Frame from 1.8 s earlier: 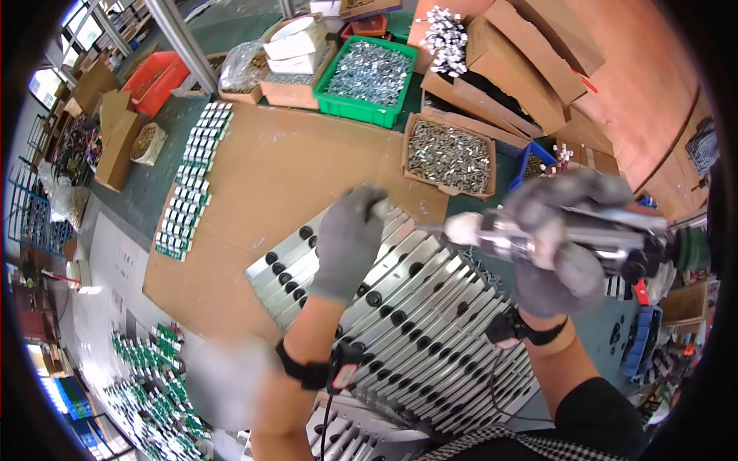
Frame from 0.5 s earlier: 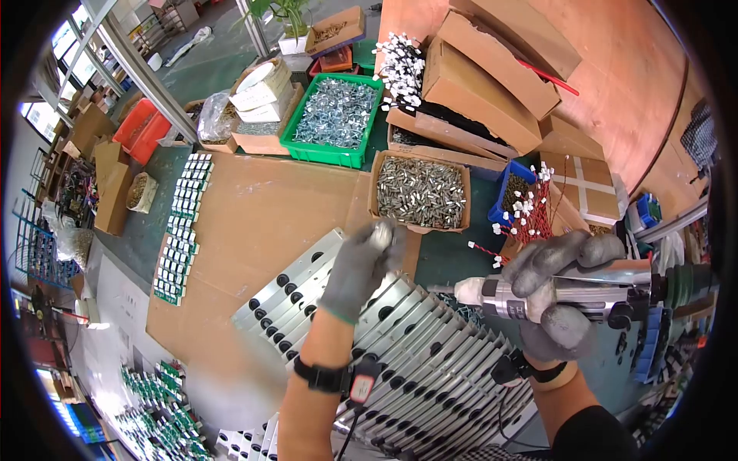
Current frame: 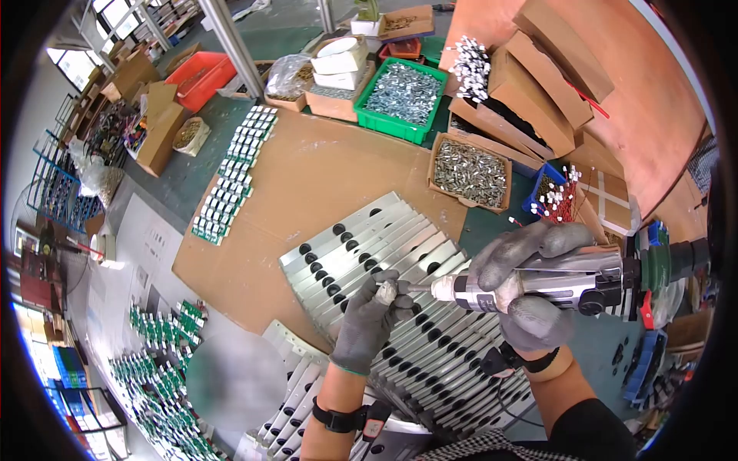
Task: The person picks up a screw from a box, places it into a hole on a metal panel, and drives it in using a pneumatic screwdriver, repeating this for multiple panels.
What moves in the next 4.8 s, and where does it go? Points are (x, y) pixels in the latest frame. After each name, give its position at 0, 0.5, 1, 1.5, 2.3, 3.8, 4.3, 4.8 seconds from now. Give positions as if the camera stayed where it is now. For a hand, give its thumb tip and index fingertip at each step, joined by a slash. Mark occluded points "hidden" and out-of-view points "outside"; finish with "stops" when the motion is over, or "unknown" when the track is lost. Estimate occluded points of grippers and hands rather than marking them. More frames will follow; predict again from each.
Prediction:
silver pneumatic screwdriver: (553, 284) (477, 275) (417, 192) (391, 186) (401, 219) (368, 162) outside hidden
left hand: (387, 283)/(397, 276) (367, 292)/(379, 286) (331, 257)/(341, 250) (334, 250)/(334, 247) (340, 259)/(338, 250) (319, 251)/(328, 249) (365, 391)/(379, 385) outside
right hand: (517, 308)/(551, 235) (448, 297)/(468, 226) (369, 208)/(383, 171) (354, 211)/(359, 178) (347, 243)/(362, 192) (339, 186)/(341, 165) outside unknown

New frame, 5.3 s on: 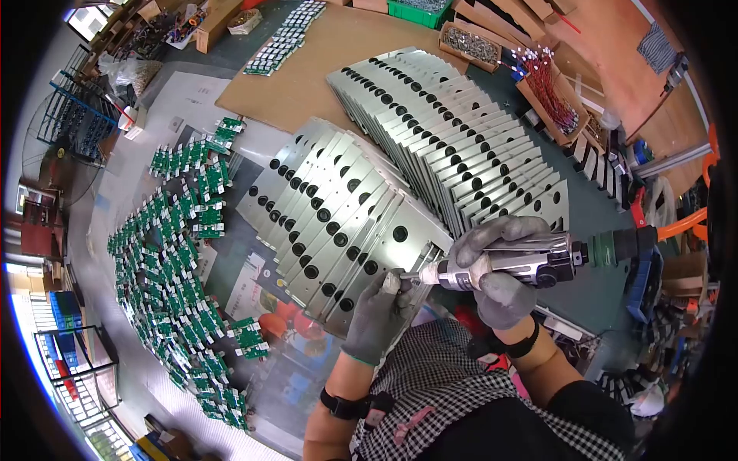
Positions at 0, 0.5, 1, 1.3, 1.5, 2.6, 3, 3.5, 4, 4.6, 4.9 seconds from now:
silver pneumatic screwdriver: (525, 262) (468, 250) (459, 265) (493, 273) (498, 281) (452, 244) (451, 250) (484, 260) (440, 228) (434, 236) (436, 240)
left hand: (390, 276)/(403, 274) (362, 275)/(362, 257) (356, 275)/(359, 260) (359, 264)/(369, 261) (366, 265)/(376, 264) (342, 260)/(352, 251) (347, 265)/(355, 255) (362, 268)/(365, 258) (312, 252)/(319, 240) (330, 250)/(333, 240) (337, 246)/(341, 242)
right hand: (485, 277)/(513, 229) (423, 244)/(447, 219) (411, 257)/(434, 238) (442, 277)/(475, 244) (446, 288)/(484, 252) (407, 240)/(428, 213) (406, 247)/(427, 219) (431, 269)/(463, 231) (395, 231)/(418, 202) (391, 234)/(411, 207) (392, 238)/(409, 213)

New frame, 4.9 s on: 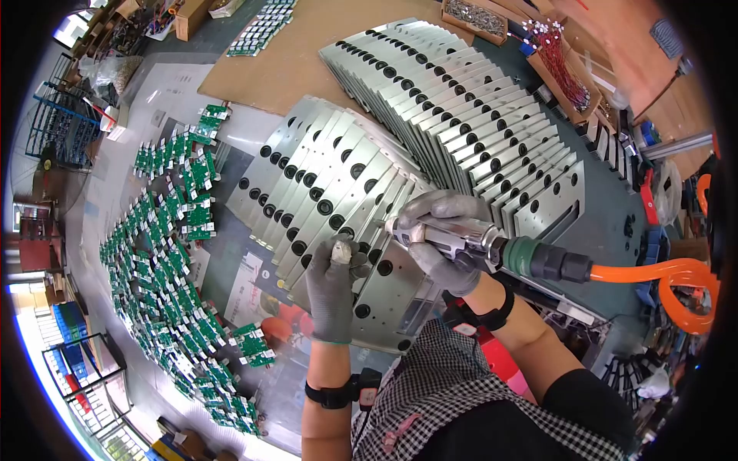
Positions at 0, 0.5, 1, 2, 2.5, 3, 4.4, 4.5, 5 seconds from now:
silver pneumatic screwdriver: (470, 241) (519, 254) (513, 262) (444, 202) (640, 92) (620, 82) (596, 49) (597, 69) (593, 102)
left hand: (344, 246)/(348, 239) (350, 241)/(357, 237) (363, 252)/(374, 250) (337, 240)/(336, 226) (386, 98)/(385, 94) (482, 15)/(483, 9) (387, 136)/(408, 154) (386, 170)/(402, 181) (416, 214)/(420, 200)
right hand: (415, 238)/(438, 209) (448, 251)/(491, 215) (464, 277)/(494, 222) (386, 211)/(401, 172) (611, 98)/(621, 67) (605, 83)/(608, 72) (577, 69)/(572, 17) (577, 100)/(574, 33) (566, 141)/(572, 70)

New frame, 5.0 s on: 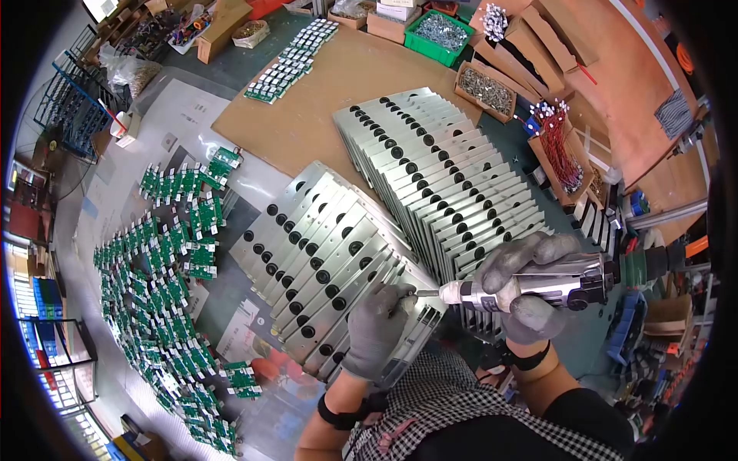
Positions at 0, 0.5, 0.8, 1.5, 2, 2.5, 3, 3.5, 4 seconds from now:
silver pneumatic screwdriver: (551, 285) (494, 276) (419, 281) (407, 289) (432, 301) (406, 288) (386, 281) (384, 260) (373, 266)
left hand: (402, 304)/(408, 292) (367, 309)/(369, 292) (298, 311)/(307, 298) (313, 308)/(322, 298) (323, 286)/(339, 288) (323, 283)/(339, 290) (315, 280)/(329, 286) (308, 282)/(320, 285) (297, 273)/(306, 268)
right hand: (518, 311)/(546, 253) (438, 289)/(468, 252) (374, 285)/(387, 260) (365, 289)/(374, 267) (389, 309)/(406, 274) (377, 306)/(393, 262) (365, 299)/(381, 257) (351, 263)/(363, 233) (339, 267)/(343, 242)

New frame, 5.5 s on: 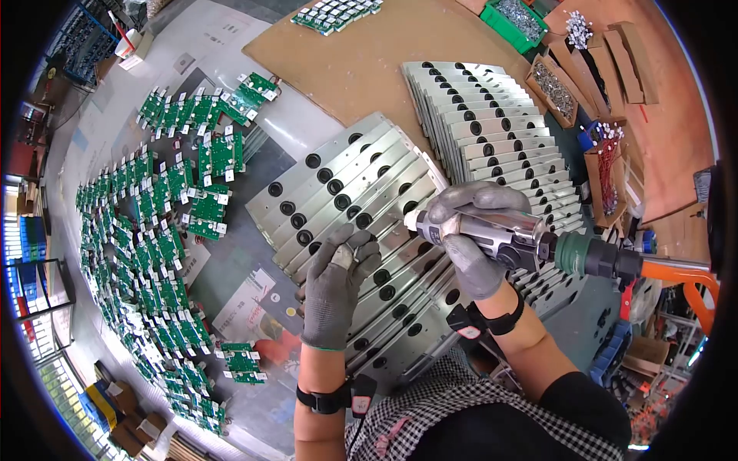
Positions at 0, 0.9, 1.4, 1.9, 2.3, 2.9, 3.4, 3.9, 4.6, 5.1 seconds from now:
silver pneumatic screwdriver: (507, 240) (541, 265) (551, 283) (532, 259) (506, 213) (479, 203) (534, 232) (524, 207) (473, 187) (458, 184)
left hand: (343, 243)/(354, 229) (355, 258)/(365, 246) (358, 249)/(372, 241) (355, 237)/(370, 233) (336, 225)/(345, 215) (332, 223)/(342, 216) (357, 219)/(369, 217) (352, 219)/(368, 218) (329, 222)/(339, 208) (327, 223)/(332, 208)
right hand: (447, 225)/(485, 196) (482, 268)/(538, 223) (505, 308)/(558, 250) (497, 281)/(544, 215) (461, 224)/(500, 163) (417, 194)/(453, 164) (480, 245)/(530, 180) (492, 224)/(523, 153) (413, 185)/(447, 143) (400, 185)/(427, 145)

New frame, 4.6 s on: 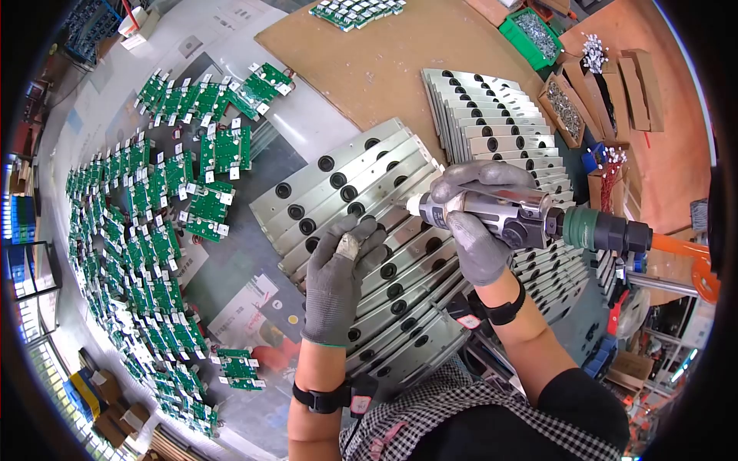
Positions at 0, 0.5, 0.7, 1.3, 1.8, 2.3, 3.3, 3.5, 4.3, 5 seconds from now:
silver pneumatic screwdriver: (513, 219) (498, 214) (509, 218) (543, 256) (523, 213) (472, 183) (546, 209) (544, 204) (450, 148) (523, 167)
left hand: (349, 236)/(357, 220) (347, 236)/(351, 220) (356, 232)/(359, 221) (365, 216)/(373, 213) (351, 224)/(360, 205) (331, 222)/(331, 204) (352, 224)/(364, 209) (355, 227)/(368, 213) (298, 200)/(303, 187) (340, 207)/(351, 200)
right hand: (453, 211)/(493, 173) (439, 208)/(472, 171) (450, 214)/(487, 174) (488, 265)/(540, 210) (458, 203)/(507, 159) (400, 186)/(429, 144) (511, 226)/(539, 143) (516, 225)/(542, 135) (388, 154)/(408, 114) (497, 189)/(512, 93)

